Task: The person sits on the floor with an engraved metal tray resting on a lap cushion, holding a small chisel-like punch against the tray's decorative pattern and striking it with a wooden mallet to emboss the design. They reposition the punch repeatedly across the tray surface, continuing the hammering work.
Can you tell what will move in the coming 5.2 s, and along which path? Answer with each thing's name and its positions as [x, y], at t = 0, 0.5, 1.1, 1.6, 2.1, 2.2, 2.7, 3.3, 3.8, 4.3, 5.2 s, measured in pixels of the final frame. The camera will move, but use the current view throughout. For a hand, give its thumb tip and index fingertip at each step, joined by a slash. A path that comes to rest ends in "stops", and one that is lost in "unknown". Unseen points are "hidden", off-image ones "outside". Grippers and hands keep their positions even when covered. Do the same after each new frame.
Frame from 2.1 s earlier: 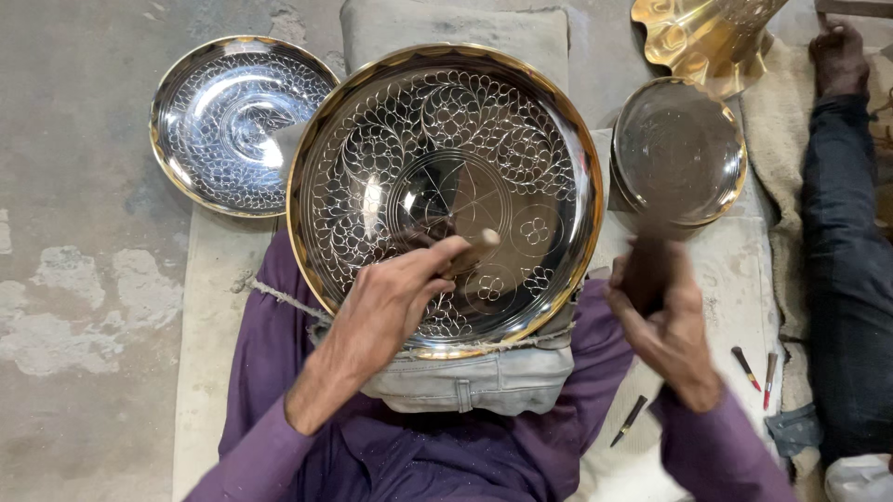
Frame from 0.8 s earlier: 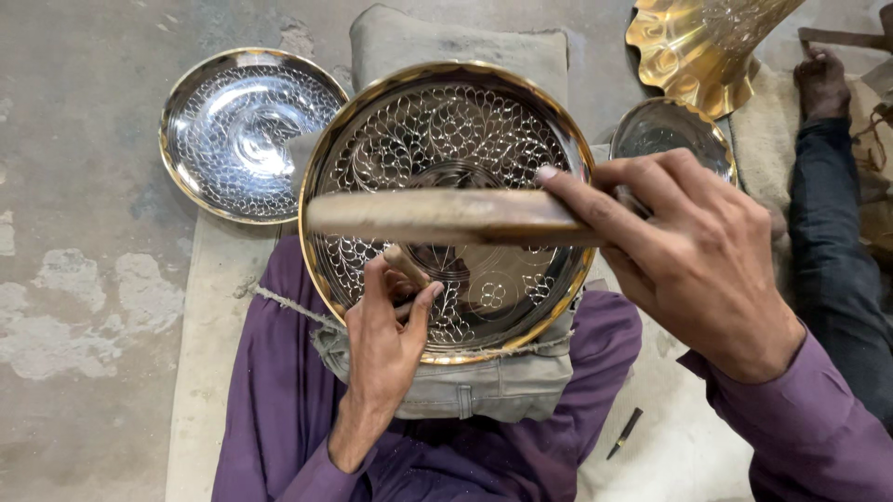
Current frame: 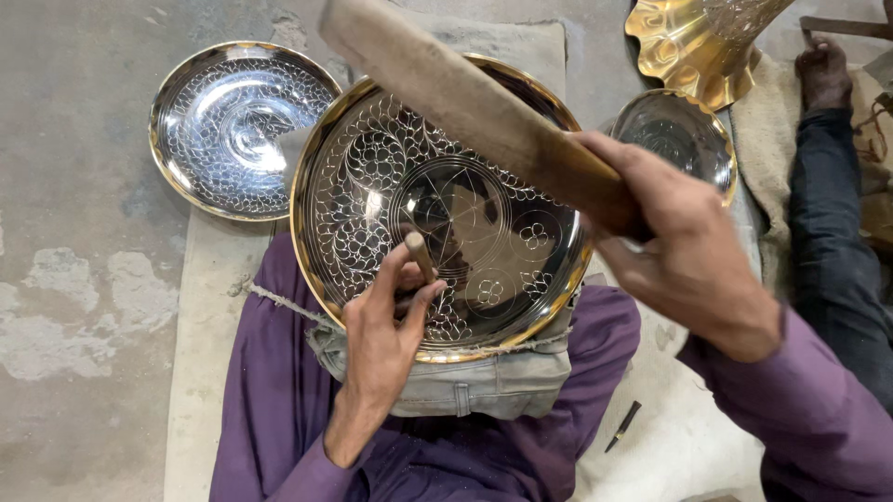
wooden mallet stick: [509, 132] [515, 157] [565, 222] [574, 230] [625, 198] [575, 236] [640, 232] [630, 286] [650, 253] [539, 148] [486, 197]
small chisel-like punch: [421, 258] [422, 258] [450, 262] [460, 260] [467, 264] [469, 263] [458, 242] [504, 285] [487, 261] [413, 247] [401, 259]
left hand: [437, 284]/[423, 240] [437, 285]/[420, 242] [440, 289]/[440, 239] [449, 300]/[454, 250] [447, 300]/[461, 248] [451, 299]/[463, 246] [444, 282]/[459, 228] [464, 284]/[508, 271] [445, 285]/[480, 244] [426, 275]/[415, 235] [432, 277]/[404, 255]
right hand: [579, 208]/[575, 123] [614, 206]/[594, 132] [624, 218]/[575, 186] [628, 246]/[595, 204] [630, 264]/[645, 203] [635, 279]/[612, 233] [635, 295]/[669, 247] [600, 309]/[623, 289] [603, 294]/[620, 266] [597, 212]/[612, 148] [560, 223]/[517, 155]

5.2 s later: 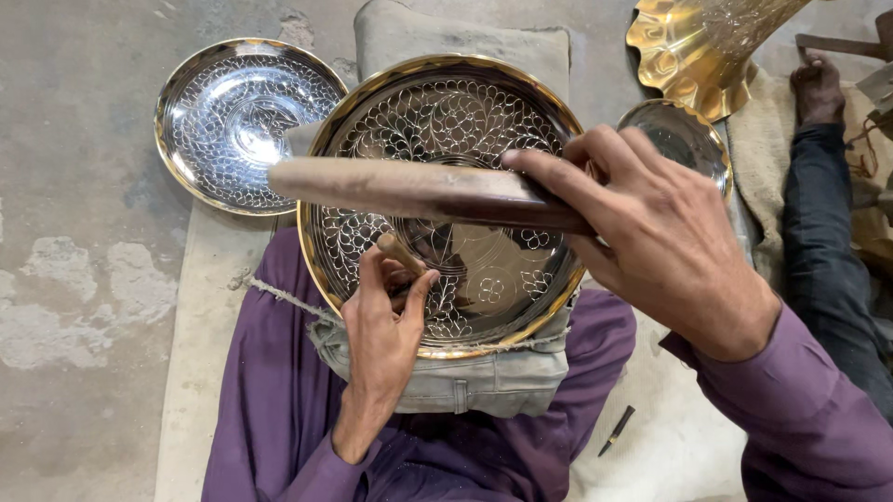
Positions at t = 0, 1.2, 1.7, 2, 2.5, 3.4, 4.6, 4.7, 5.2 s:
wooden mallet stick: [488, 197] [486, 156] [495, 141] [538, 170] [568, 201] [636, 296] [627, 230] [554, 236] [495, 179]
small chisel-like punch: [402, 257] [419, 248] [430, 245] [445, 251] [429, 242] [491, 271] [472, 244] [456, 245] [398, 242]
left hand: [432, 276]/[405, 253] [438, 273]/[416, 234] [439, 278]/[430, 237] [441, 283]/[441, 238] [428, 262]/[429, 223] [451, 291]/[491, 257] [438, 278]/[462, 235] [438, 272]/[460, 231] [422, 268]/[404, 239]
right hand: [560, 224]/[521, 155] [568, 202]/[541, 136] [581, 202]/[554, 151] [582, 228]/[552, 169] [631, 243]/[622, 188] [592, 315]/[604, 293] [602, 269]/[620, 242] [611, 258]/[598, 235] [564, 199]/[533, 166]

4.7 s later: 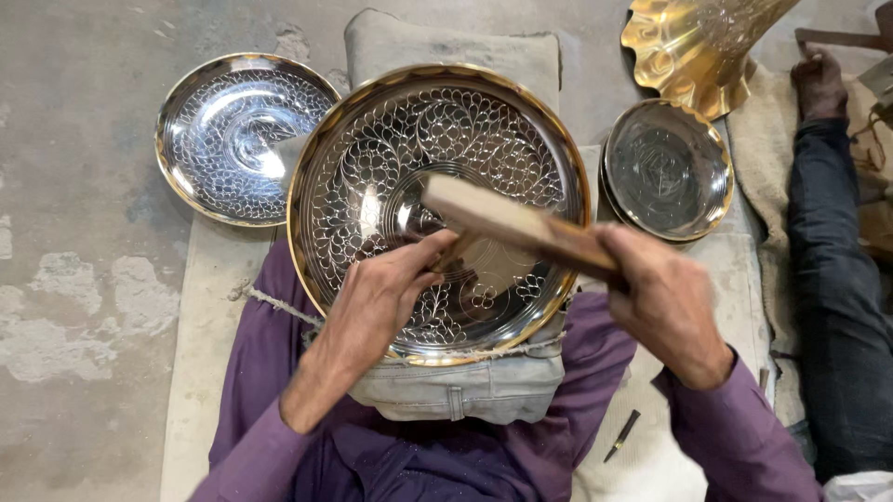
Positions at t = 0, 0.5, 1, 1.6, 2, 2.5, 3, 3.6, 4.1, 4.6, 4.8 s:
wooden mallet stick: [551, 240] [487, 185] [465, 195] [434, 195] [380, 177] [411, 175] [430, 155] [526, 199] [529, 168] [519, 188] [547, 207]
small chisel-like punch: [452, 251] [394, 249] [383, 261] [382, 263] [384, 266] [392, 257] [407, 249] [424, 254] [420, 243] [421, 242] [425, 250]
left hand: [435, 278]/[455, 237] [419, 275]/[400, 246] [418, 275]/[394, 261] [420, 272]/[390, 265] [422, 275]/[395, 264] [425, 276]/[400, 256] [431, 275]/[411, 241] [437, 279]/[416, 241] [427, 275]/[416, 235] stops
right hand: [609, 260]/[596, 237] [556, 203]/[524, 171] [571, 193]/[520, 182] [526, 196]/[462, 143] [518, 194]/[461, 118] [520, 180]/[474, 129] [547, 189]/[506, 119] [569, 194]/[541, 174] [582, 202]/[573, 139] [567, 207]/[544, 148] [589, 200]/[530, 168]

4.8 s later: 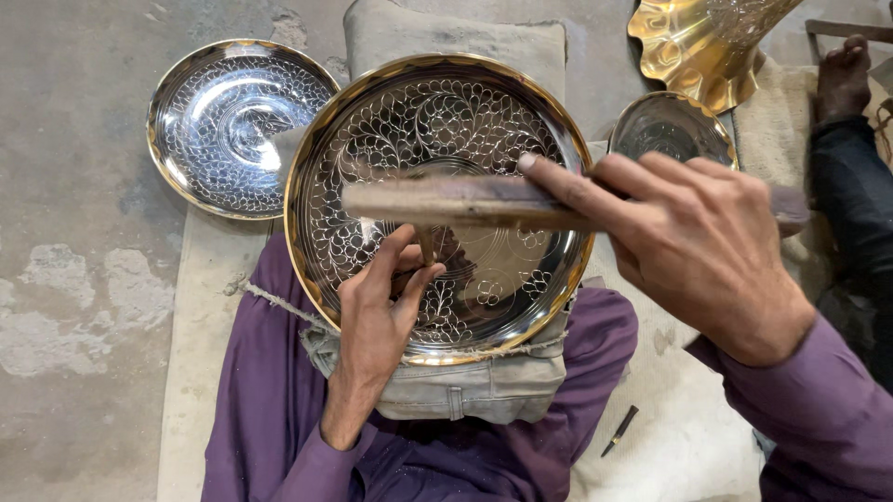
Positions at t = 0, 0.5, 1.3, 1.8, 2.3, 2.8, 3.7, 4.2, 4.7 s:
wooden mallet stick: [551, 205] [562, 182] [601, 236] [617, 291] [578, 287] [567, 292] [570, 299] [612, 259] [559, 222]
small chisel-like punch: [426, 245] [454, 233] [452, 239] [488, 280] [475, 255] [475, 270] [477, 272] [423, 249] [419, 257]
left hand: [432, 269]/[422, 229] [443, 272]/[454, 223] [439, 269]/[454, 227] [446, 296]/[489, 270] [443, 286]/[476, 243] [447, 295]/[486, 256] [445, 295]/[481, 258] [421, 290]/[423, 242] [420, 293]/[414, 243]
right hand: [594, 198]/[535, 164] [643, 216]/[614, 146] [641, 288]/[642, 226] [594, 329]/[617, 308] [606, 335]/[611, 302] [606, 335]/[603, 296] [604, 348]/[602, 312] [596, 316]/[622, 266] [601, 260]/[574, 196]

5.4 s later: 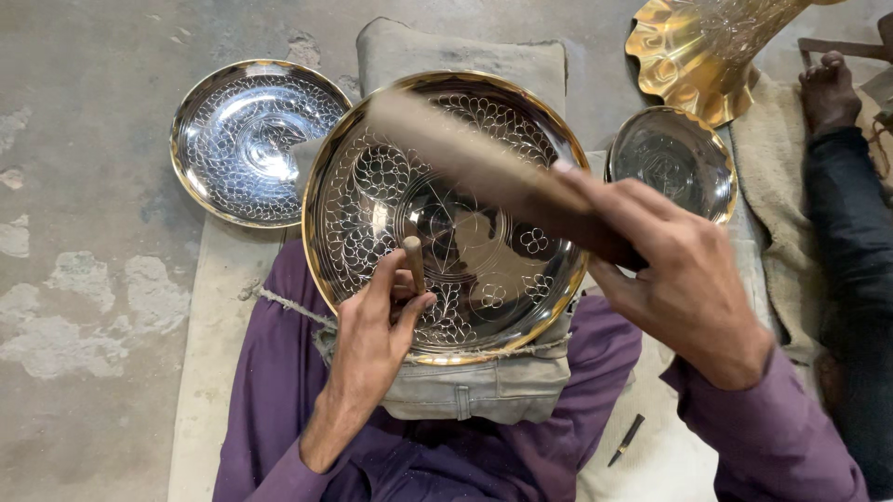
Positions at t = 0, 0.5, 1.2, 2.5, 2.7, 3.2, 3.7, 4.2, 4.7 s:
wooden mallet stick: [537, 195] [573, 259] [582, 322] [586, 254] [632, 253] [600, 327] [554, 349] [570, 298] [595, 334]
small chisel-like punch: [416, 265] [445, 265] [478, 279] [430, 265] [426, 245] [467, 276] [475, 288] [458, 263] [474, 280]
left hand: [432, 298]/[416, 254] [437, 303]/[438, 252] [435, 306]/[471, 277] [423, 288]/[429, 249] [418, 281]/[423, 239] [438, 307]/[471, 263] [430, 307]/[476, 281] [435, 299]/[456, 246] [437, 308]/[467, 265]
right hand: [590, 245]/[569, 172] [610, 293]/[578, 226] [611, 371]/[609, 310] [629, 284]/[596, 226] [609, 327]/[640, 275] [567, 404]/[603, 349] [551, 431]/[581, 370] [579, 372]/[608, 311] [564, 400]/[605, 345]

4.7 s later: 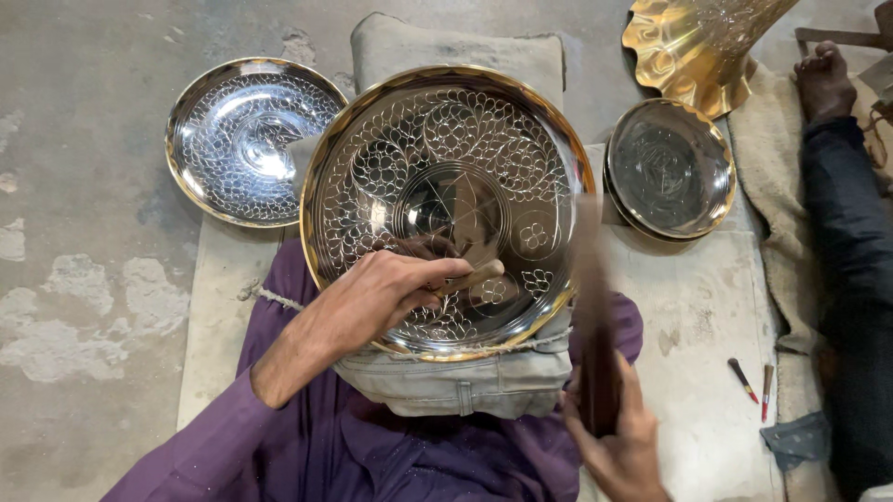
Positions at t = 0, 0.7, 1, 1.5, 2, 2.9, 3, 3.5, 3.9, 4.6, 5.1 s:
wooden mallet stick: [596, 328] [610, 412] [564, 384] [572, 376] [547, 368] [579, 236] [563, 202] [539, 209] [508, 193] [533, 210] [512, 209]
small chisel-like punch: [474, 276] [480, 324] [473, 280] [478, 294] [476, 294] [435, 243] [420, 238] [392, 246] [383, 252] [411, 245] [399, 240]
left hand: [437, 304]/[467, 261] [440, 311]/[480, 305] [436, 304]/[471, 268] [442, 305]/[478, 276] [440, 301]/[474, 282] [423, 274]/[426, 228] [419, 270]/[417, 226] [413, 269]/[389, 240] [408, 267]/[385, 247] [420, 268]/[413, 218] [417, 261]/[404, 222]
right hand: [565, 395]/[606, 339] [519, 456]/[557, 411] [539, 459]/[582, 410] [531, 439]/[573, 393] [535, 451]/[567, 398] [617, 263]/[594, 212] [608, 264]/[601, 180] [578, 217]/[519, 176] [535, 199]/[488, 162] [575, 225]/[544, 172] [559, 217]/[529, 174]

